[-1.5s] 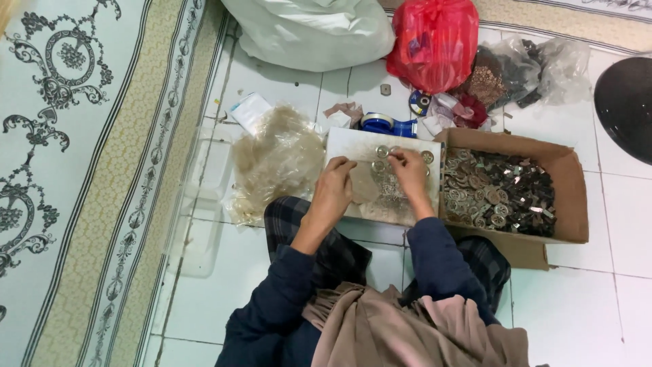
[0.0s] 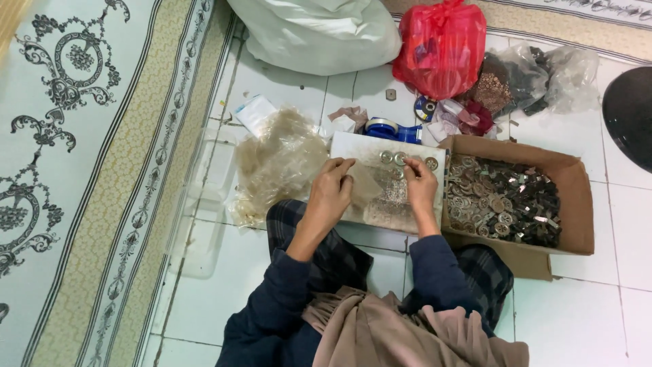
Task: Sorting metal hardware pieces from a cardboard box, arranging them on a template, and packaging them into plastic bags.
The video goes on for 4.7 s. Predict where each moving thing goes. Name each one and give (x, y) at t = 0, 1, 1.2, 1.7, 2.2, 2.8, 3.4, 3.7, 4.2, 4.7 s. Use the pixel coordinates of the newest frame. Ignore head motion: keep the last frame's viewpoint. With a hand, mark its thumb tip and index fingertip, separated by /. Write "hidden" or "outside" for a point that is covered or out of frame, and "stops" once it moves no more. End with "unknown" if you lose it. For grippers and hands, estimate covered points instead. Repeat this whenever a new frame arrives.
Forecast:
clear plastic bag: (365, 185) (379, 183) (374, 181) (373, 182) (381, 175) (375, 171) (373, 176) (376, 179) (377, 180) (393, 176)
round metal buckle: (397, 173) (398, 177) (399, 176) (372, 164) hidden hidden hidden hidden hidden hidden
left hand: (347, 177)/(354, 160) (359, 178)/(366, 157) (356, 181)/(364, 162) (355, 173)/(360, 154) (362, 175)/(373, 146) (358, 168)/(366, 142) (356, 173)/(362, 151) (359, 176)/(367, 156) (359, 177)/(364, 157) (374, 176)/(383, 149)
right hand: (406, 169)/(405, 160) (397, 180)/(406, 173) (397, 178)/(402, 175) (386, 166)/(387, 159) (396, 153)/(396, 146) (389, 162)/(393, 157) (388, 166)/(398, 159) (388, 175)/(396, 171) (394, 168)/(398, 163) (409, 181)/(419, 174)

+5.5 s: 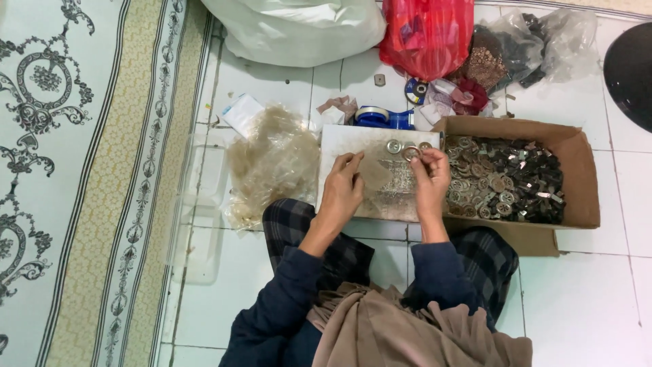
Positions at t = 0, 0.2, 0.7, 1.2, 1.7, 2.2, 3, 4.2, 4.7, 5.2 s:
clear plastic bag: (374, 174) (374, 173) (379, 174) (370, 179) (376, 177) (371, 179) (385, 174) (383, 178) (389, 177) (388, 172)
round metal buckle: (409, 147) (409, 147) (409, 147) (409, 147) (409, 147) hidden hidden hidden (407, 151) (407, 162)
round metal buckle: (411, 154) (387, 162) hidden hidden hidden hidden hidden hidden hidden hidden
round metal buckle: hidden hidden (422, 161) (423, 163) (418, 165) (378, 158) hidden hidden hidden hidden
left hand: (357, 175)/(361, 151) (357, 171)/(361, 148) (361, 177)/(368, 149) (352, 179)/(358, 156) (357, 175)/(363, 150) (356, 170)/(359, 147) (367, 174)/(372, 146) (365, 178)/(368, 152) (376, 182)/(382, 152) (369, 175)/(376, 146)
right hand: (413, 159)/(423, 151) (389, 168)/(398, 158) (423, 163)/(430, 157) (416, 167)/(431, 160) (420, 168)/(427, 162) (384, 161)/(389, 152) (398, 164)/(397, 157) (401, 156)/(397, 148) (404, 156)/(411, 144) (400, 162)/(406, 161)

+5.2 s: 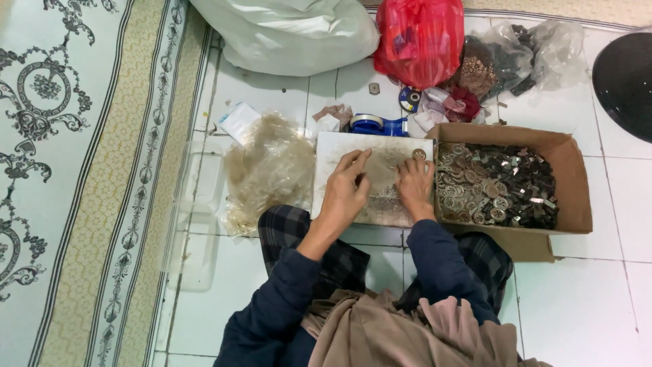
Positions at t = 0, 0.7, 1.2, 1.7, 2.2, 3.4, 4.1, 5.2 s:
clear plastic bag: (381, 173) (379, 175) (367, 177) (369, 173) (369, 174) (389, 153) (392, 142) (415, 152)
round metal buckle: (419, 155) (419, 155) (419, 152) (411, 168) (406, 177) hidden hidden hidden
left hand: (362, 177)/(369, 149) (366, 175)/(368, 148) (349, 174)/(350, 149) (352, 173)/(354, 148) (354, 172)/(355, 148) (337, 162)/(337, 143) (350, 184)/(359, 186) (362, 197)/(352, 194)
right hand: (395, 167)/(400, 166) (410, 168)/(398, 174) (412, 157)/(422, 143) (408, 172)/(416, 165) (417, 177)/(409, 179) (392, 164)/(394, 160) (387, 156)/(386, 159) (426, 167)/(426, 156)

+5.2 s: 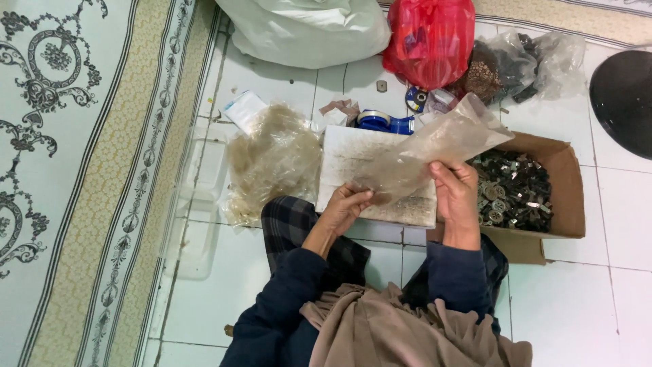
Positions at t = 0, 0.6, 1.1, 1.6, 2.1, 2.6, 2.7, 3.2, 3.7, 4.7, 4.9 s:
clear plastic bag: (426, 153) (419, 149) (399, 159) (368, 206) (364, 211) (363, 208) (363, 207) (363, 208) (364, 211) (356, 205) (356, 212)
left hand: (370, 194)/(360, 190) (374, 193)/(377, 188) (356, 168)/(364, 164) (344, 198)/(358, 186) (341, 207)/(354, 195) (360, 208)/(366, 189) (359, 209)/(366, 190) (359, 208)/(365, 187) (360, 209)/(365, 188) (351, 235)/(338, 227) (352, 235)/(346, 237)
right hand: (435, 168)/(436, 157) (419, 165)/(420, 156) (395, 169)/(395, 164) (378, 216)/(369, 207) (374, 216)/(365, 209) (372, 237)/(362, 228) (372, 241)/(361, 232) (381, 225)/(384, 219) (382, 234)/(383, 236) (350, 192)/(346, 176) (350, 192)/(346, 175)

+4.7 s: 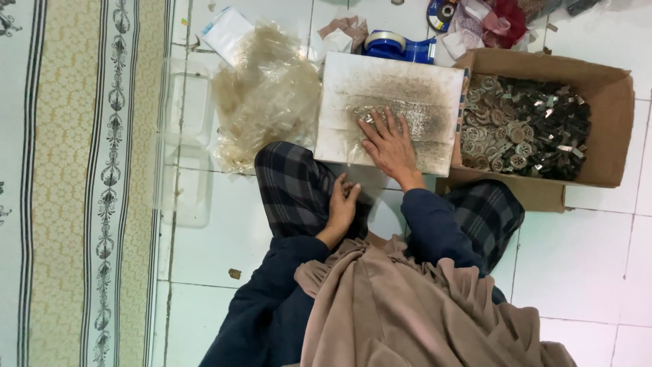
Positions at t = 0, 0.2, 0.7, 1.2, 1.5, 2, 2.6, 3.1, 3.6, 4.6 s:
clear plastic bag: (367, 158) (367, 162) (367, 165) (366, 164) (365, 162) (373, 164) (378, 159) (373, 142) stops
left hand: (360, 187)/(346, 175) (360, 186)/(354, 186) (348, 205)/(350, 210) (347, 214)/(349, 220) (337, 183)/(333, 173) (346, 174)/(371, 159) (355, 181)/(364, 170) (354, 162)/(346, 135) (360, 169)/(372, 148) (360, 154)/(364, 149)
right hand: (361, 142)/(358, 120) (361, 142)/(358, 120) (361, 143)/(358, 122) (361, 143)/(358, 121) (361, 142)/(360, 119) (410, 175)/(400, 154) (389, 179)/(386, 169) (391, 154)/(400, 137) (386, 156)/(387, 141) (388, 156)/(387, 147)

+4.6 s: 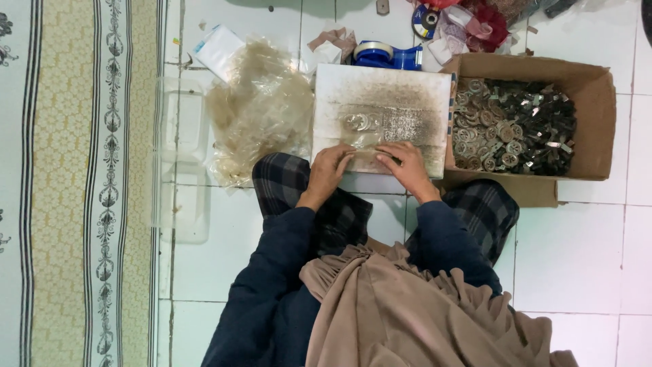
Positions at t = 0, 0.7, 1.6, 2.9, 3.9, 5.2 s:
left hand: (350, 157)/(353, 152) (342, 138)/(340, 137) (345, 144)/(351, 137) (352, 147)/(356, 143) (345, 141)/(345, 136) (347, 142)/(341, 139)
right hand: (377, 158)/(376, 149) (375, 138)/(380, 136) (376, 138)/(375, 135) (373, 148)/(373, 143) (374, 139)/(383, 140) (378, 141)/(380, 137)

